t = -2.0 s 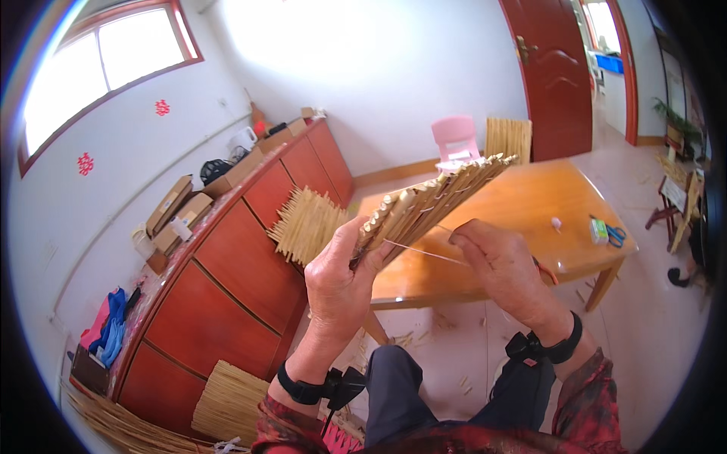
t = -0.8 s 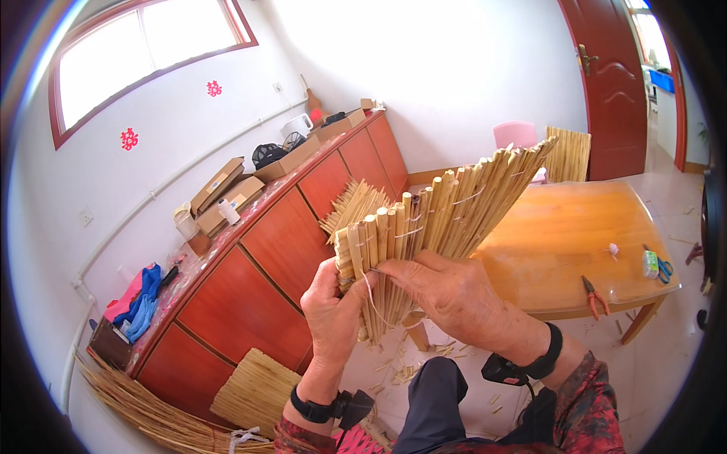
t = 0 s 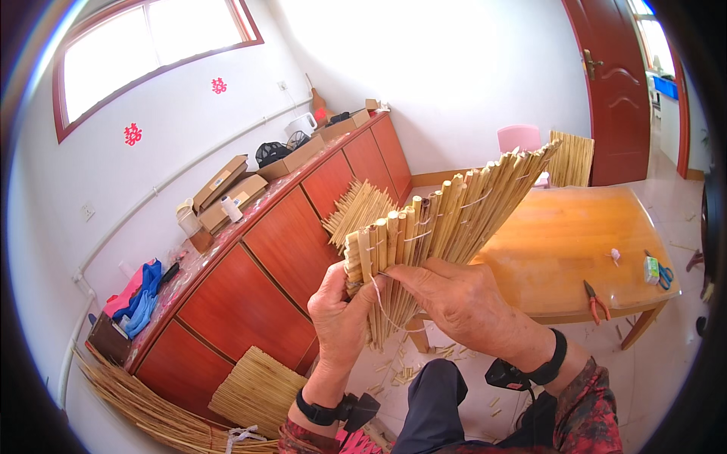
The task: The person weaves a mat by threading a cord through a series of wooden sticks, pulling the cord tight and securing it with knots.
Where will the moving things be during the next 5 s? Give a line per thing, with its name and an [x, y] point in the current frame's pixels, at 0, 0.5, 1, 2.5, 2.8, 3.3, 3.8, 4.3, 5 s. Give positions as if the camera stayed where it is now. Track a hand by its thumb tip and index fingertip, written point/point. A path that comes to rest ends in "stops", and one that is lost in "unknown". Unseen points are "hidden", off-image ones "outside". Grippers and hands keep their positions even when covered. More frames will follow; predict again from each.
woven stick mat: [437, 233] [449, 235] [448, 237] [502, 309] [505, 308] [508, 306] [510, 301] [508, 302] [503, 306]
thin white cord: [386, 314] [401, 312] [394, 314] hidden hidden [529, 425] [523, 416] [530, 416] hidden
left hand: [380, 277]/[367, 260] [395, 283]/[383, 273] [395, 292]/[377, 276] [504, 395]/[504, 384] [506, 394]/[505, 386] [511, 392]/[516, 380] [511, 385]/[513, 376] [505, 384]/[507, 377] [508, 396]/[509, 381]
right hand: [419, 294]/[403, 271] [431, 308]/[418, 282] [427, 321]/[413, 288] [537, 410]/[537, 390] [539, 414]/[538, 394] [545, 408]/[543, 404] [537, 404]/[536, 392] [540, 403]/[542, 390] [534, 400]/[541, 377]

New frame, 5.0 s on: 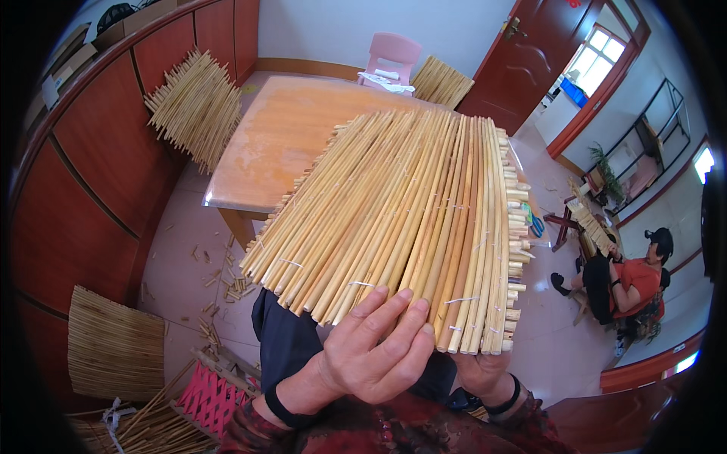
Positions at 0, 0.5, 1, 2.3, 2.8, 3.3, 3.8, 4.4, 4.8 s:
woven stick mat: [403, 216] [412, 209] [430, 119] [307, 94] [310, 95] [323, 102] [336, 110] [390, 183] [385, 208]
thin white cord: hidden hidden [388, 280] [199, 202] [204, 202] [215, 202] [276, 255] [378, 327] [406, 353]
left hand: [424, 346]/[424, 327] [432, 336]/[447, 318] [342, 222]/[333, 203] [192, 179]/[145, 157] [201, 184]/[150, 163] unknown
right hand: [442, 341]/[452, 314] [445, 332]/[446, 308] [473, 297]/[472, 292] [274, 216]/[261, 185] [281, 220]/[265, 187] [290, 225]/[277, 195] [329, 240]/[315, 221] [398, 308]/[388, 290] [428, 337]/[417, 316]

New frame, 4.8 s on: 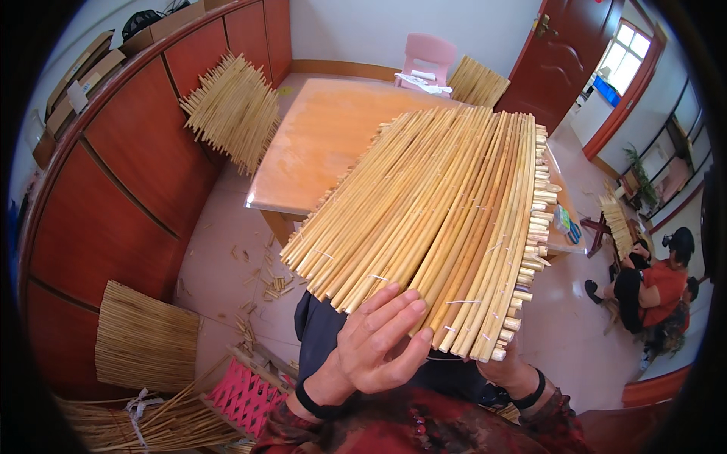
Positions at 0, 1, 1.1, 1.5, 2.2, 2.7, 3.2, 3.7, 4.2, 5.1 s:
woven stick mat: [434, 216] [427, 221] [426, 221] [419, 223] [414, 232] [421, 219] [432, 197] [431, 198] [435, 201] [423, 215]
left hand: [416, 332]/[424, 335] [420, 352]/[425, 345] [421, 351]/[427, 342] [424, 352]/[429, 343] [440, 363]/[449, 356] [433, 351]/[440, 342] [414, 307]/[415, 304] [421, 312]/[425, 307] [429, 317]/[433, 309] [430, 339]/[435, 330]
right hand: [466, 344]/[457, 323] [469, 317]/[449, 302] [468, 317]/[447, 302] unknown

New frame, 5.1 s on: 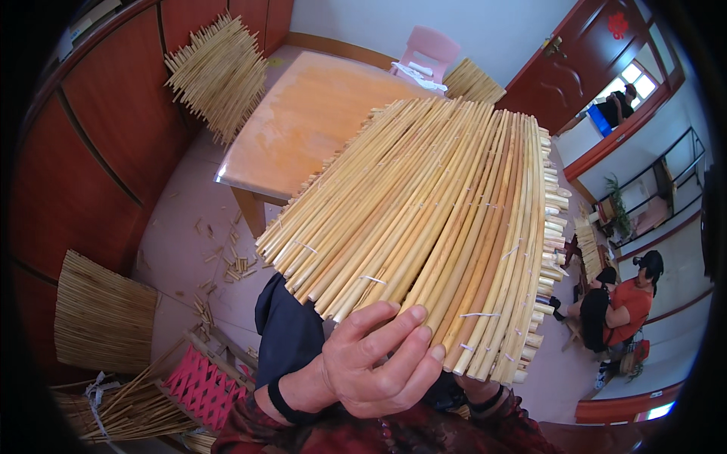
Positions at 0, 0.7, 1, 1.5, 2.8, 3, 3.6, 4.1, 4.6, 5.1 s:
woven stick mat: [432, 221] [439, 212] [443, 213] [435, 216] [403, 215] [404, 212] [395, 210] [386, 212] [379, 212] [376, 209]
thin white cord: hidden hidden [399, 355] hidden hidden hidden hidden hidden hidden [400, 305]
left hand: [425, 357]/[435, 350] [419, 341]/[432, 336] [408, 333]/[424, 335] [406, 334]/[420, 334] [373, 306]/[368, 318] [376, 300]/[365, 314] [370, 310]/[366, 314] [371, 316]/[368, 317] [376, 317]/[372, 320] [377, 316]/[376, 313]
right hand: [430, 335]/[429, 314] [422, 338]/[422, 319] [412, 332]/[410, 315] [416, 327]/[409, 312] [390, 322]/[378, 315] [374, 329]/[369, 317] [398, 352]/[398, 342] [386, 317]/[388, 310] [390, 321]/[390, 316] [429, 307]/[427, 309]

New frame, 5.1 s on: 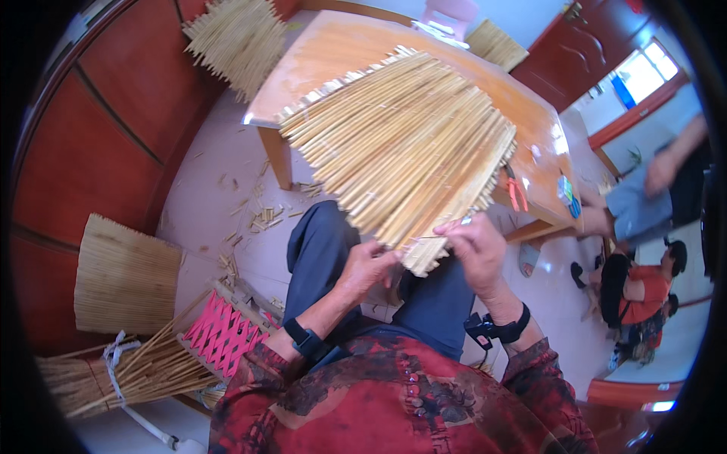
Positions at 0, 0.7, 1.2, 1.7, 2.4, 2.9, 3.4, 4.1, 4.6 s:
thin white cord: [423, 241] [401, 258] [382, 262] [340, 285] [344, 292] [339, 297] [342, 299] [343, 304] [338, 291]
left hand: [400, 254]/[400, 252] [395, 251]/[398, 245] [371, 274]/[372, 277] [296, 324]/[295, 324] [299, 325]/[303, 332] [298, 326]/[301, 332] [298, 321]/[302, 327] [303, 334]/[307, 339] [283, 313]/[288, 318]
right hand: [451, 239]/[449, 241] [458, 204]/[454, 205] [446, 236]/[443, 233] [422, 299]/[420, 292] [390, 275]/[380, 266] [380, 262]/[373, 262] [384, 267]/[382, 266] [382, 262]/[381, 259] [382, 263]/[381, 260]

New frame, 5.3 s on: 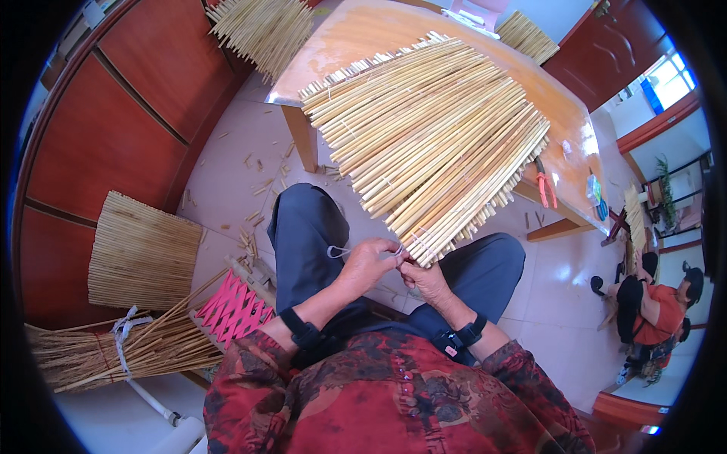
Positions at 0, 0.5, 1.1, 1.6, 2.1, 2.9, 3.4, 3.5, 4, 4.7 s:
thin white cord: [344, 252] hidden hidden hidden hidden hidden [421, 234] [431, 220] [525, 150] [470, 170]
left hand: [397, 259]/[394, 250] [402, 245]/[408, 246] [399, 248]/[402, 252] [403, 246]/[406, 249] [404, 246]/[403, 252] [406, 251]/[404, 254] [421, 240]/[411, 252] [419, 239]/[410, 252] [417, 241]/[414, 247] [412, 246]/[405, 233]
right hand: [398, 264]/[398, 262] [407, 253]/[401, 264] [392, 261]/[388, 264] [393, 278]/[390, 280] [423, 252]/[427, 243] [425, 236]/[423, 232] [444, 233]/[441, 227] [469, 212]/[459, 207] [606, 73]/[602, 65] [442, 220]/[441, 218]

